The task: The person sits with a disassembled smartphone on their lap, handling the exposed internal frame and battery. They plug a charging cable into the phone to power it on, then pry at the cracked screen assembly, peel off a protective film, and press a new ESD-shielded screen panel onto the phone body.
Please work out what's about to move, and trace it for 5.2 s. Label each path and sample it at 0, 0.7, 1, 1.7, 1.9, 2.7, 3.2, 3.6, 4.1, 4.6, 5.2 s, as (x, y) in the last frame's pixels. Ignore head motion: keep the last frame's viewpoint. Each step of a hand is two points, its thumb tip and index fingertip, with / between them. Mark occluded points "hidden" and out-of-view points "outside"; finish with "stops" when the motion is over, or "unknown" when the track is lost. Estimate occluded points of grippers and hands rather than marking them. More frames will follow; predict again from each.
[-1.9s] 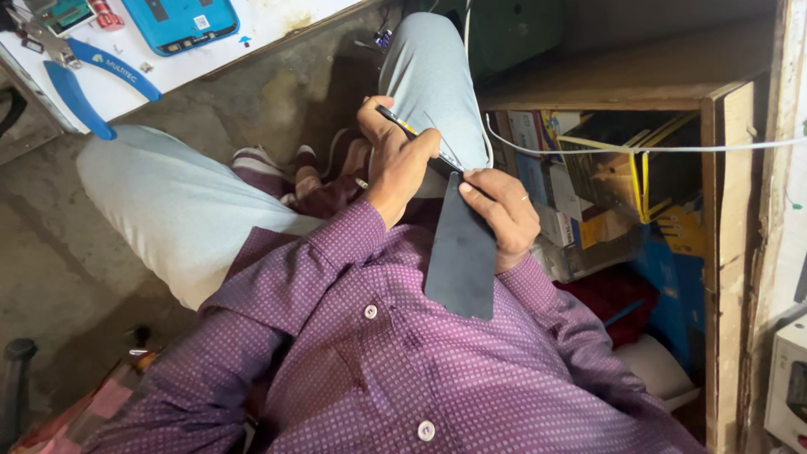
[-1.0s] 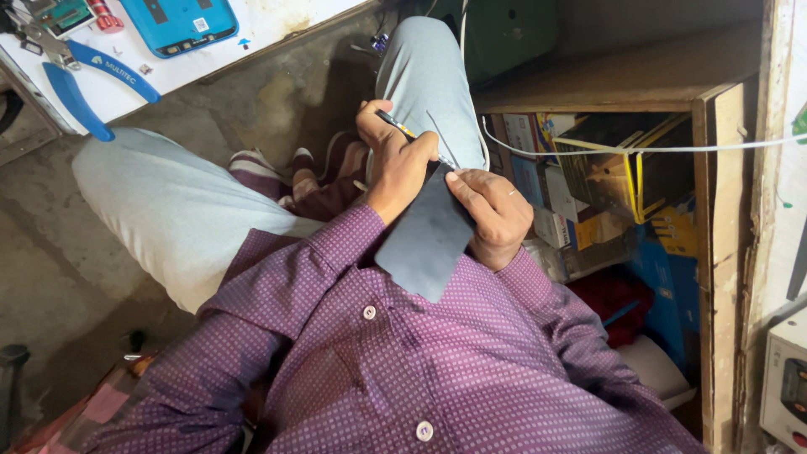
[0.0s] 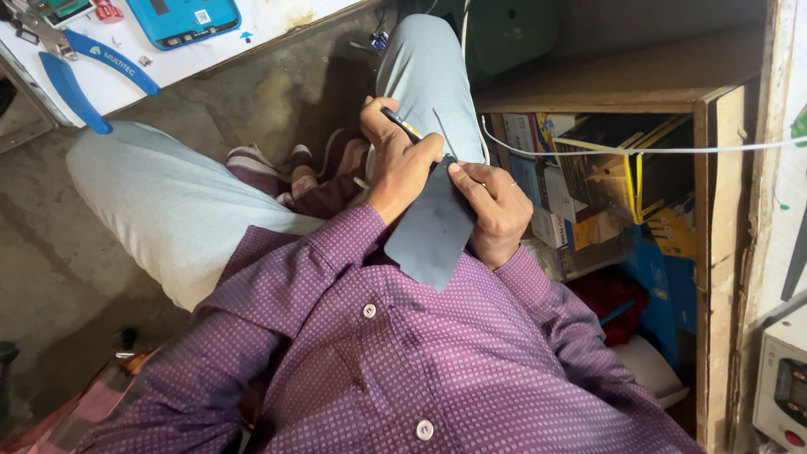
black smartphone: (419, 139) (423, 143) (424, 143) (425, 143) (426, 142) (439, 153) (434, 165) (439, 169) stops
black and yellow MEIBO ESD screen protector card: (431, 227) (439, 246) (438, 245) (431, 243) (428, 243) (504, 195) (538, 161) (535, 168) (538, 161) (545, 125) (537, 124)
left hand: (436, 142)/(397, 111) (439, 146)/(410, 130) (440, 148)/(418, 138) (441, 148)/(416, 129) (441, 149)/(424, 136) (449, 132)/(418, 101) (447, 130)/(428, 95) (455, 128)/(450, 106) (449, 121)/(456, 108) (450, 126)/(460, 113) (445, 134)/(448, 116)
right hand: (457, 193)/(455, 168) (453, 208)/(456, 185) (453, 205)/(454, 184) (452, 206)/(455, 181) (453, 203)/(452, 180) (469, 181)/(477, 169) (463, 180)/(482, 169) (463, 182)/(478, 178) (463, 170)/(481, 158) (464, 150)/(484, 133) (473, 147)/(475, 147)

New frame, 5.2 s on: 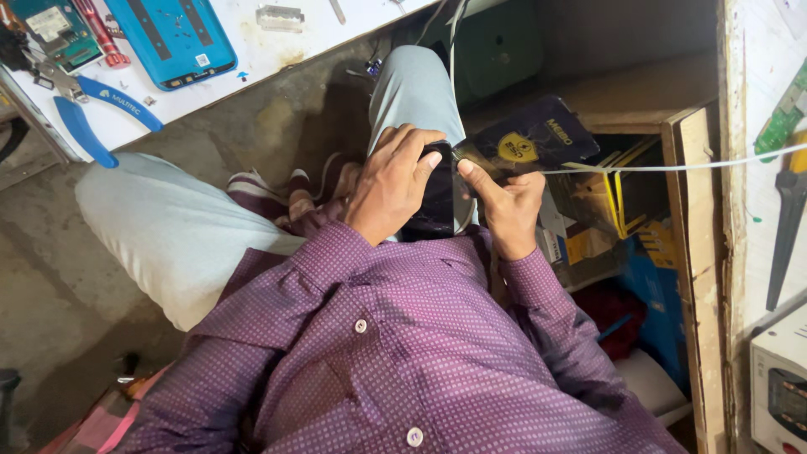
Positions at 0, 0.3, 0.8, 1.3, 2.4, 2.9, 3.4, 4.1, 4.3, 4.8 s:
black smartphone: (435, 193) (434, 194) (435, 192) (431, 189) (419, 192) (391, 207) (389, 212) (391, 212) (391, 212) (402, 200)
black and yellow MEIBO ESD screen protector card: (525, 144) (521, 129) (503, 104) (504, 132) (491, 134) (445, 128) (433, 133) (426, 170) (436, 186) (466, 124)
left hand: (435, 156)/(438, 138) (435, 157)/(438, 139) (447, 169)/(427, 125) (450, 198)/(419, 139) (436, 195)/(410, 155) (379, 160)/(376, 153) (391, 188)/(376, 159) (378, 164)/(371, 154) (379, 162)/(376, 153) (402, 174)/(366, 116)
right hand: (464, 167)/(466, 167) (463, 161)/(465, 162) (462, 149)/(461, 147) (463, 166)/(462, 159) (447, 178)/(447, 161) (410, 183)/(409, 167) (405, 182)/(402, 160) (408, 203)/(410, 192) (416, 214)/(419, 203) (434, 167)/(433, 151)

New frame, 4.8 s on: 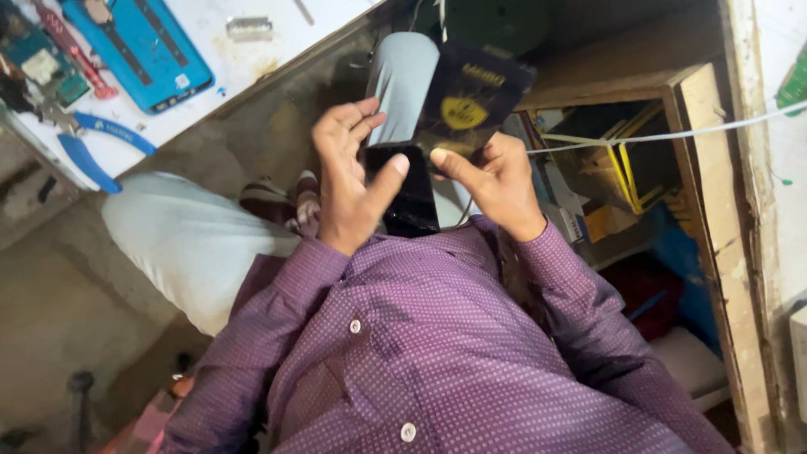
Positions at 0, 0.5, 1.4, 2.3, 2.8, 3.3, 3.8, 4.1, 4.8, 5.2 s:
black smartphone: (406, 193) (419, 159) (439, 175) (435, 174) (427, 173) (435, 174) (436, 176) (438, 177) stops
black and yellow MEIBO ESD screen protector card: (467, 107) (511, 99) (517, 135) (510, 134) (514, 122) (501, 143) (505, 144) (510, 130) (500, 111) (490, 105)
left hand: (403, 167)/(361, 112) (445, 175)/(393, 104) (444, 202)/(431, 133) (443, 196)/(421, 131) (447, 200)/(413, 127) (456, 199)/(424, 128) (454, 198)/(425, 135) (457, 203)/(429, 138) stops
right hand: (438, 155)/(436, 139) (460, 148)/(455, 140) (474, 164)/(472, 169) (470, 160)/(467, 169) (473, 167)/(467, 173) (478, 169)/(477, 169) (469, 174)/(473, 188) (473, 172)/(473, 184) (470, 162)/(469, 165) (465, 159)/(465, 163)

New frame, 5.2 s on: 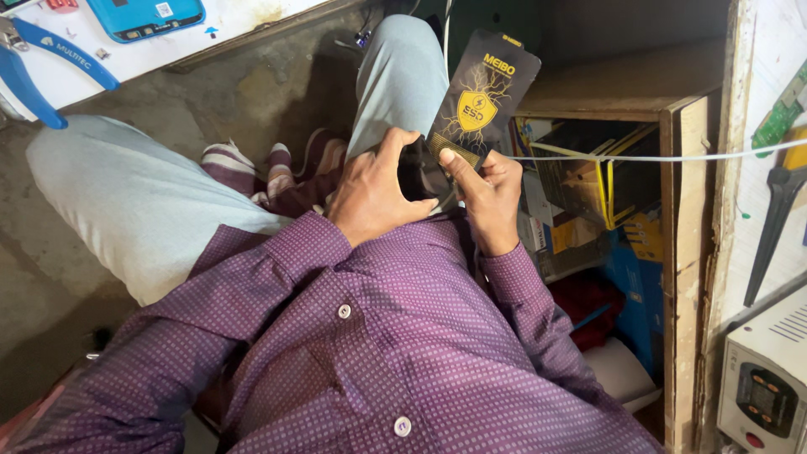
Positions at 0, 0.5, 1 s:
black and yellow MEIBO ESD screen protector card: (479, 106) (476, 101) (484, 131)
left hand: (432, 202)/(413, 132) (432, 203)/(413, 132) (418, 208)/(417, 150)

